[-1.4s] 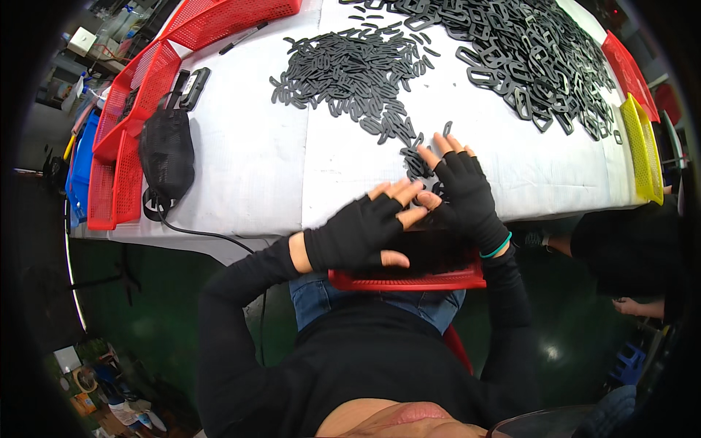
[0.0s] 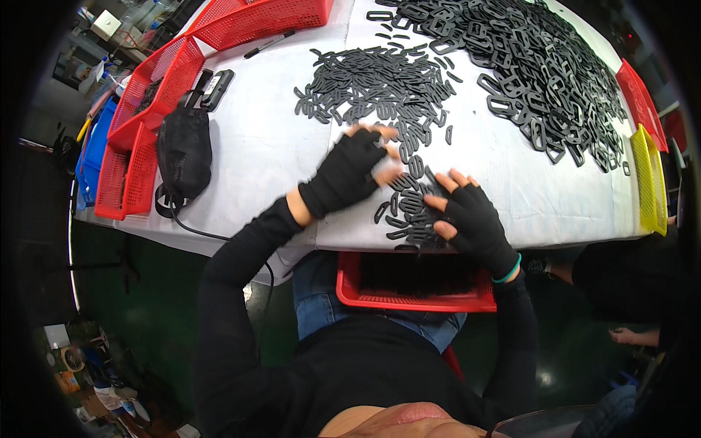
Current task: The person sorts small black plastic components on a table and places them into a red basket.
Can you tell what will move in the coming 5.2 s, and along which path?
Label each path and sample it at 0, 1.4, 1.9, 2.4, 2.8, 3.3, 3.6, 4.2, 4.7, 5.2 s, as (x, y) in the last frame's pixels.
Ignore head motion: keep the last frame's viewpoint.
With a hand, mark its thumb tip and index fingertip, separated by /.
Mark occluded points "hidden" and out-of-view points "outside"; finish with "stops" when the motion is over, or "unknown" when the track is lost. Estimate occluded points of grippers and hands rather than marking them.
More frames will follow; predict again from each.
pile of small black plastic pieces: (378, 90) (370, 75) (370, 75) (382, 89) (387, 96) (384, 91) (383, 86) (381, 89) (391, 116) (398, 132)
left hand: (394, 172)/(396, 158) (396, 110)/(397, 107) (384, 91)/(393, 107) (327, 93)/(303, 76) (417, 241)/(411, 176) (380, 141)/(362, 97) (408, 150)/(397, 100) (421, 168)/(435, 128) (340, 64)/(325, 47) (380, 89)/(378, 63)
right hand: (436, 226)/(431, 197) (408, 99)/(399, 116) (396, 114)/(396, 123) (404, 113)/(419, 118) (427, 185)/(417, 158) (454, 165)/(450, 161) (429, 107)/(434, 77) (429, 89)/(428, 68) (379, 51)/(377, 34) (393, 51)/(387, 38)

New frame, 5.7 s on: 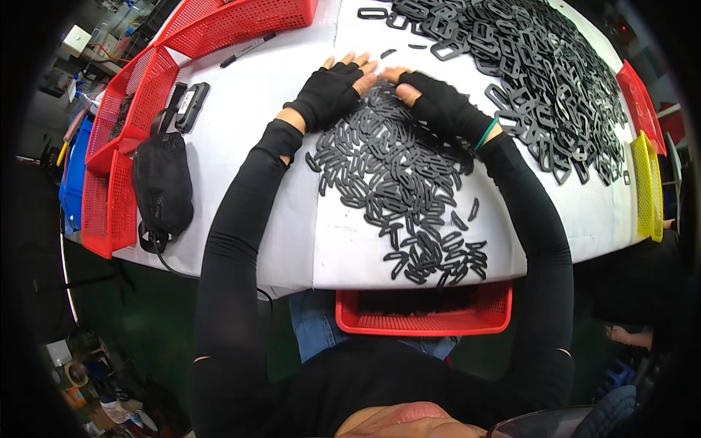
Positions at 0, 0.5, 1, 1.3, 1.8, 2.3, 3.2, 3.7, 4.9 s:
pile of small black plastic pieces: (389, 159) (398, 149) (405, 177) (405, 171) (405, 165) (411, 162) (401, 143) (406, 162) (404, 155)
left hand: (370, 87)/(371, 60) (423, 219)/(424, 155) (385, 251)/(365, 186) (411, 322)/(424, 254) (376, 226)/(348, 168) (413, 337)/(431, 274) (404, 66)/(383, 38) (420, 120)/(433, 101) (412, 309)/(429, 243)
right hand: (401, 94)/(388, 76) (445, 211)/(433, 175) (486, 235)/(490, 207) (464, 271)/(465, 252) (470, 222)/(476, 195) (479, 234)/(473, 229) (447, 147)/(445, 139) (452, 128)/(452, 102) (454, 181)/(459, 146)

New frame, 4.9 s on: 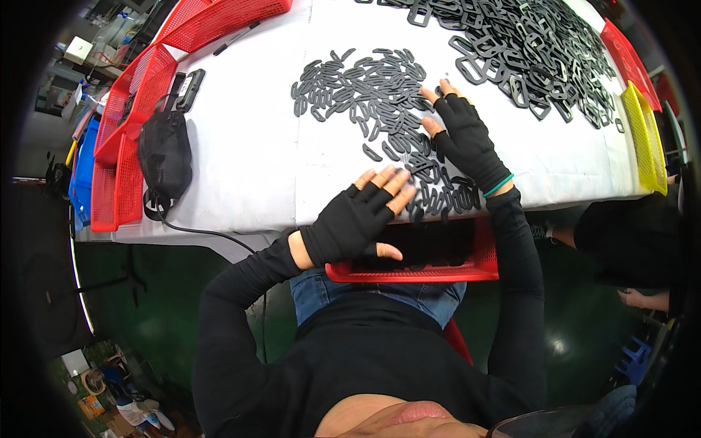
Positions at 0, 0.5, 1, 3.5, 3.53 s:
pile of small black plastic pieces: (372, 101) (358, 88) (371, 85) hidden hidden
left hand: (399, 252)/(407, 180) (403, 216)/(403, 145) (345, 111)/(312, 66) (388, 90)/(396, 66) (392, 104)/(403, 78)
right hand: (425, 122)/(426, 89) (426, 206)/(415, 181) (426, 114)/(430, 78) (475, 207)/(504, 196) (473, 204)/(499, 193)

